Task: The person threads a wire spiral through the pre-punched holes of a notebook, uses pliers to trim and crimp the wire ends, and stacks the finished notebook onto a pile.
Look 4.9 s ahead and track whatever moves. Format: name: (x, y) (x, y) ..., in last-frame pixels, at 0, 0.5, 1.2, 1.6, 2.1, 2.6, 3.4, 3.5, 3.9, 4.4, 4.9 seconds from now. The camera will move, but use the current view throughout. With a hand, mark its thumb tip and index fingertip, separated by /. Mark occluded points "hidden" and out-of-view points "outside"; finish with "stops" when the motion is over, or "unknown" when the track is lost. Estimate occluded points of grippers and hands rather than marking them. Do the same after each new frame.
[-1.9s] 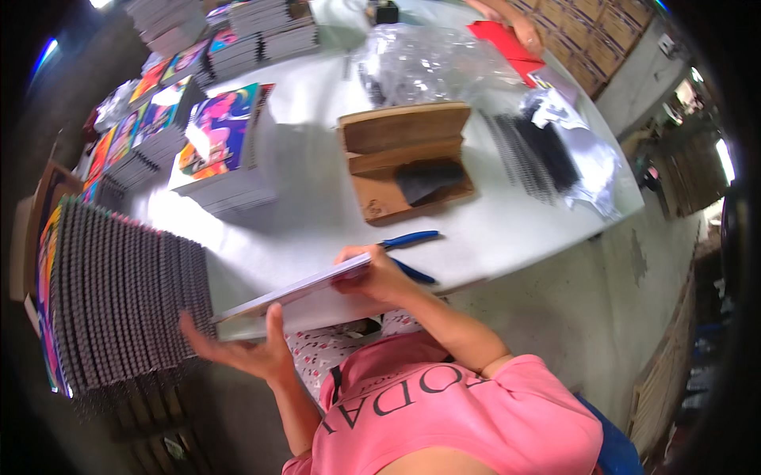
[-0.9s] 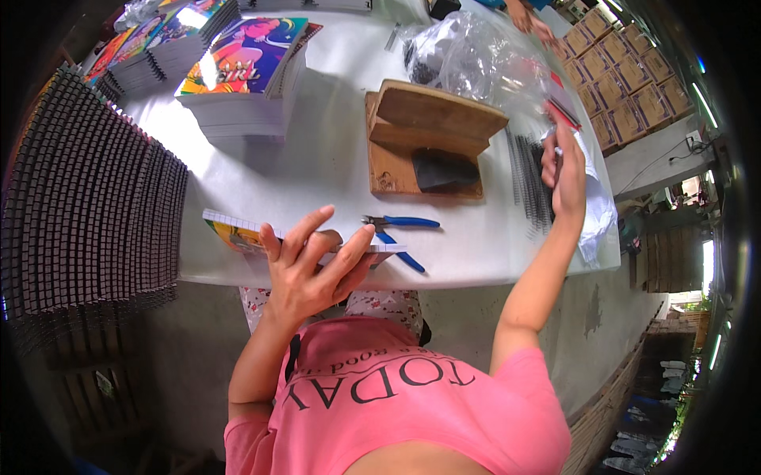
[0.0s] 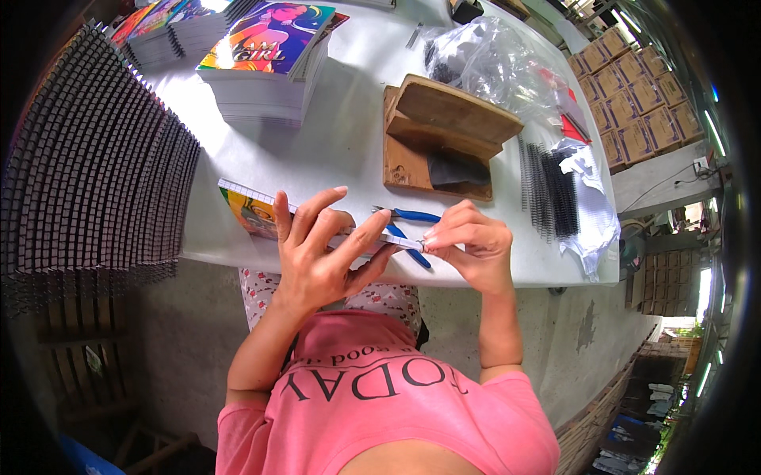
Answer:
Glam Girl notebook: (312, 223) (316, 226) (305, 223) (298, 214) (315, 222) (321, 231) (344, 233) (340, 232) (328, 229) (264, 168) (272, 157)
black wire spiral: (438, 246) (436, 250) (446, 245) (437, 256) (403, 230) (352, 223) (353, 214) (349, 211) (344, 206) (286, 164) (292, 156)
blue-handled pliers: (402, 227) (402, 227) (402, 227) (402, 227) (402, 227) (402, 227) (402, 227) (402, 227) (402, 227) (403, 229) (296, 231)
black rubber pad: (459, 170) (459, 170) (438, 237) (414, 231) (365, 172) (412, 225) (307, 160) (345, 189) (453, 168) (461, 174) (461, 174)
left hand: (376, 244)/(386, 212) (388, 245)/(373, 210) (383, 241)/(339, 229) (383, 243)/(336, 225) (348, 230)/(302, 178) (334, 228)/(277, 199) (326, 220)/(254, 177) (325, 218)/(251, 178) (263, 188)/(253, 203) (261, 205)/(247, 182) (268, 216)/(257, 188)
right hand: (428, 254)/(429, 238) (428, 252)/(420, 234) (430, 221)/(416, 222) (414, 218)/(411, 212) (385, 187)/(373, 177) (375, 200)/(342, 200) (337, 177)/(304, 158) (324, 184)/(287, 170) (473, 186)/(456, 158) (402, 238)/(413, 206) (303, 259)/(285, 219)

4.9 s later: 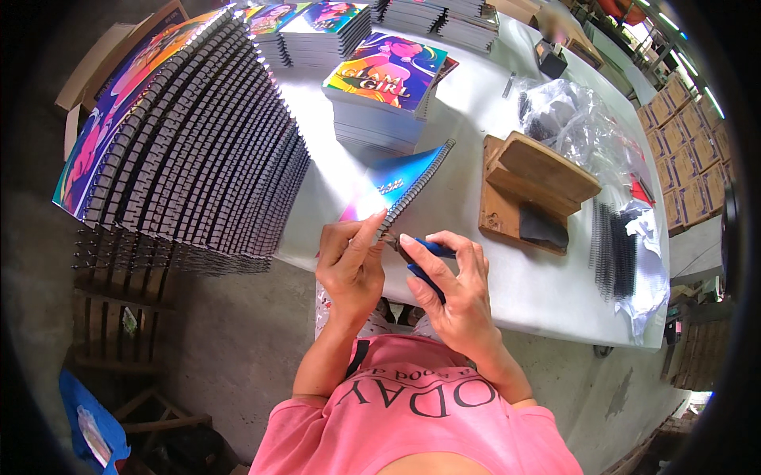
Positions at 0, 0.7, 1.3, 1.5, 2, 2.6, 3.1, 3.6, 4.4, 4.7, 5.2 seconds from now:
Glam Girl notebook: (395, 188) (420, 215) outside (105, 82) (125, 114) (127, 103) stops
Glam Girl notebook: (386, 71) (386, 71) (386, 71) (386, 71) (386, 71) (413, 81) (406, 83) (420, 86) (429, 57) (439, 61) (445, 72)
black wire spiral: (414, 190) (425, 181) (114, 59) (64, 57) (90, 113) hidden hidden hidden hidden hidden hidden
blue-handled pliers: (420, 258) (493, 263) stops
left hand: (380, 239)/(381, 213) (346, 226)/(291, 194) unknown
right hand: (411, 283)/(405, 246) (476, 270)/(494, 240) outside outside (191, 11)/outside (435, 83)/(439, 88) (437, 78)/(430, 79) (452, 86)/(454, 87) (455, 55)/(469, 49) (451, 68)/(456, 55) (462, 82)/(464, 74)

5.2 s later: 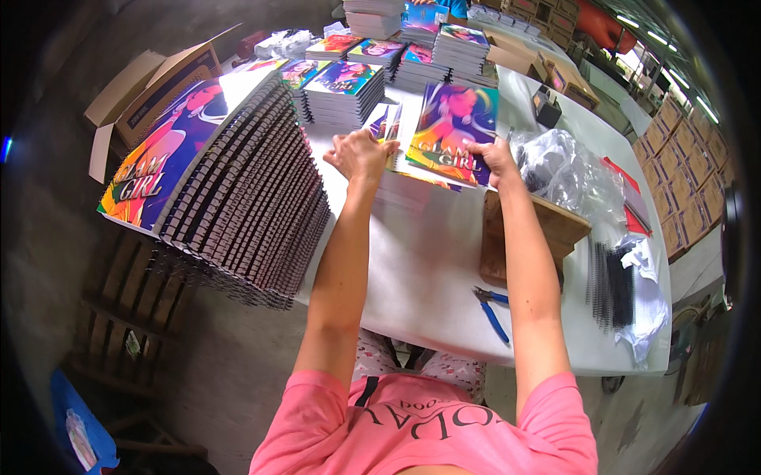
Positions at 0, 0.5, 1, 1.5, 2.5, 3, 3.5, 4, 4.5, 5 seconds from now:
Glam Girl notebook: (453, 133) (470, 179) (392, 295) (404, 296) (420, 295) (415, 294) (419, 293) (416, 292) stops
black wire spiral: hidden hidden hidden hidden hidden (524, 298) (515, 313) (525, 311) (545, 277) (551, 286)
left hand: (402, 140)/(379, 145) (412, 219)/(400, 201) (377, 316)/(340, 274) (433, 292)/(425, 273) (458, 302)/(468, 283) (471, 309)/(457, 294) (472, 306)/(457, 295) (472, 302)/(467, 285) (486, 304)/(479, 293) (490, 306)/(484, 297)
right hand: (467, 142)/(470, 134) (493, 217)/(521, 190) (438, 309)/(450, 289) (449, 318)/(455, 300) (638, 251)/(644, 229) (521, 303)/(518, 292) (518, 318)/(517, 307) (508, 318)/(514, 287) (516, 300)/(517, 286) (548, 285)/(554, 280)

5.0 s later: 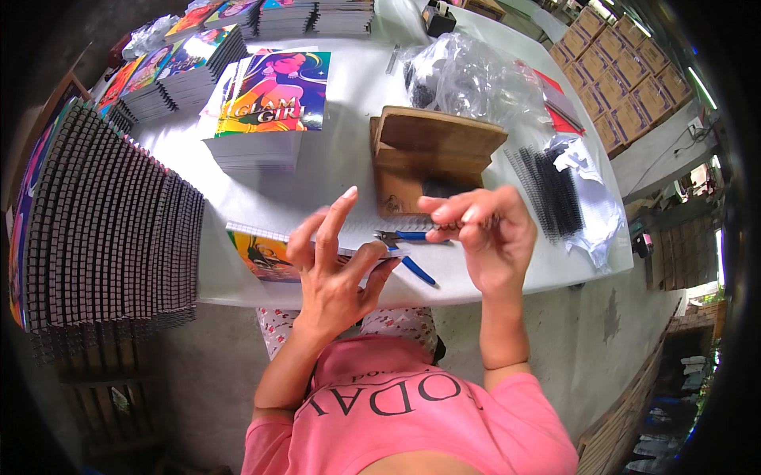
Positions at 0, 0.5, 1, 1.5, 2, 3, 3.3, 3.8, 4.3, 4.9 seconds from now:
black wire spiral: (458, 224) (391, 196) (389, 196) (391, 201) (388, 210) (435, 246) (434, 256) (437, 273) (443, 274) (443, 276)
blue-handled pliers: (408, 248) (408, 249) (468, 220) (453, 209) (452, 231) (465, 235) stops
left hand: (392, 259)/(379, 251) (388, 246)/(374, 236) (386, 249)/(373, 241) (388, 253)/(375, 242) (390, 253)/(377, 242) (394, 264)/(393, 238) (393, 264)/(393, 235) (384, 273)/(365, 247) (374, 270)/(369, 234) (375, 273)/(366, 243)
right hand: (453, 225)/(461, 217) (409, 258)/(420, 215) (460, 226)/(471, 188) (450, 214)/(452, 179) (441, 250)/(454, 220) (436, 252)/(430, 234) (432, 263)/(422, 253) (436, 263)/(417, 241) (456, 234)/(446, 228) (480, 195)/(470, 179)

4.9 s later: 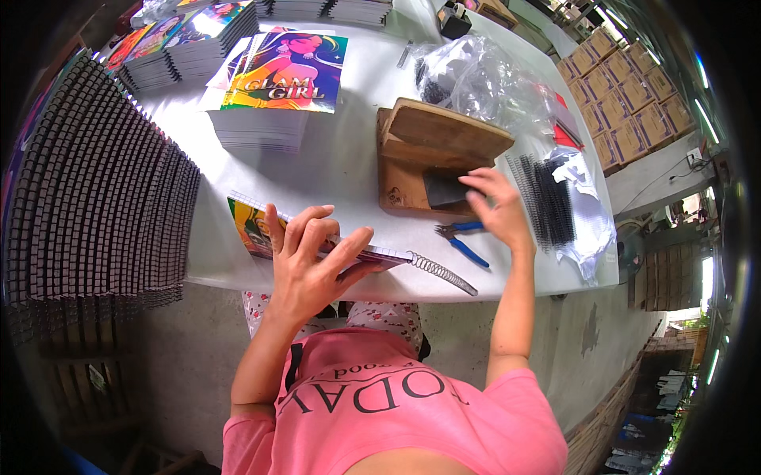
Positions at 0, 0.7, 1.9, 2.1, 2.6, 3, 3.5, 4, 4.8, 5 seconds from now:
Glam Girl notebook: (312, 240) (315, 239) (314, 249) (299, 249) (329, 249) (336, 249) (328, 245) (331, 248) (293, 219) (297, 229)
black wire spiral: (442, 272) (435, 269) (405, 270) (402, 276) (372, 250) (368, 249) (337, 228) (331, 236) (295, 199) (302, 211)
blue-handled pliers: (460, 237) (460, 237) (460, 237) (460, 237) (460, 237) (460, 237) (460, 237) (460, 237) (453, 245) (448, 265)
black rubber pad: (449, 188) (456, 238) (318, 242) (307, 257) (294, 208) (296, 234) (279, 195) (306, 186) (368, 177) (368, 177)
left hand: (373, 263)/(368, 232) (390, 258)/(357, 251) (311, 246)/(259, 216) (303, 247)/(255, 224) (300, 244)/(242, 219) (313, 246)/(247, 215) (310, 248)/(237, 209) (293, 229)/(246, 201) (259, 232)/(194, 206) (269, 239)/(168, 229)
right hand: (480, 195)/(472, 179) (447, 258)/(431, 241) (355, 233)/(326, 218) (343, 240)/(310, 223) (325, 223)/(294, 204) (328, 220)/(291, 205) (303, 203)/(267, 193) (337, 185)/(303, 171) (455, 257)/(469, 229) (425, 278)/(439, 237)

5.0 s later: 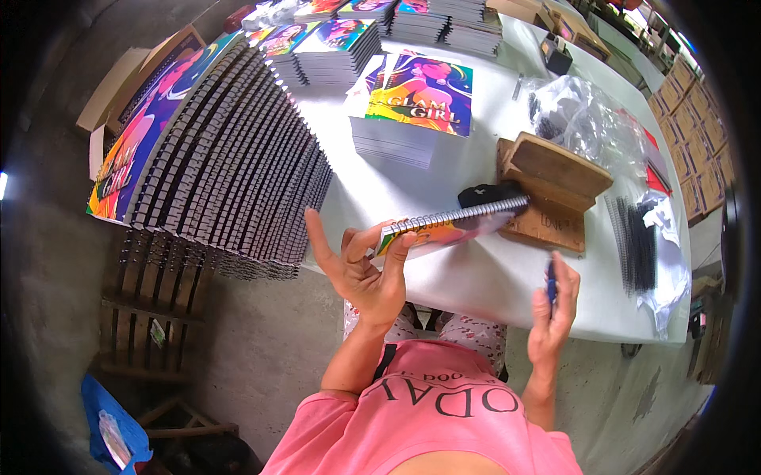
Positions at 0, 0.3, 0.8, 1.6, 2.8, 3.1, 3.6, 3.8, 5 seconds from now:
Glam Girl notebook: (449, 229) (437, 214) (437, 210) (327, 49) (156, 125) (153, 119) stops
Glam Girl notebook: (421, 94) (421, 94) (421, 94) (421, 94) (421, 94) (421, 94) (435, 91) (447, 108) (478, 257)
black wire spiral: (454, 215) (447, 203) (447, 198) (224, 6) (190, 115) (183, 118) stops
blue-handled pliers: (552, 285) (465, 272) (464, 283) (540, 266) stops
left hand: (410, 237)/(320, 210) (407, 244)/(303, 254) (392, 237)/(311, 245) (29, 222)/(26, 194) (83, 216)/(101, 170) (76, 306)/(73, 260) (421, 296)/(363, 246) (399, 207)/(377, 180) (477, 284)/(494, 276)
right hand: (530, 295)/(546, 260) (453, 298)/(454, 255) (461, 303)/(456, 260) outside outside/(233, 26) (403, 28)/(439, 8) (461, 95)/(476, 93) (478, 146)/(491, 128) (612, 215)/(619, 206)

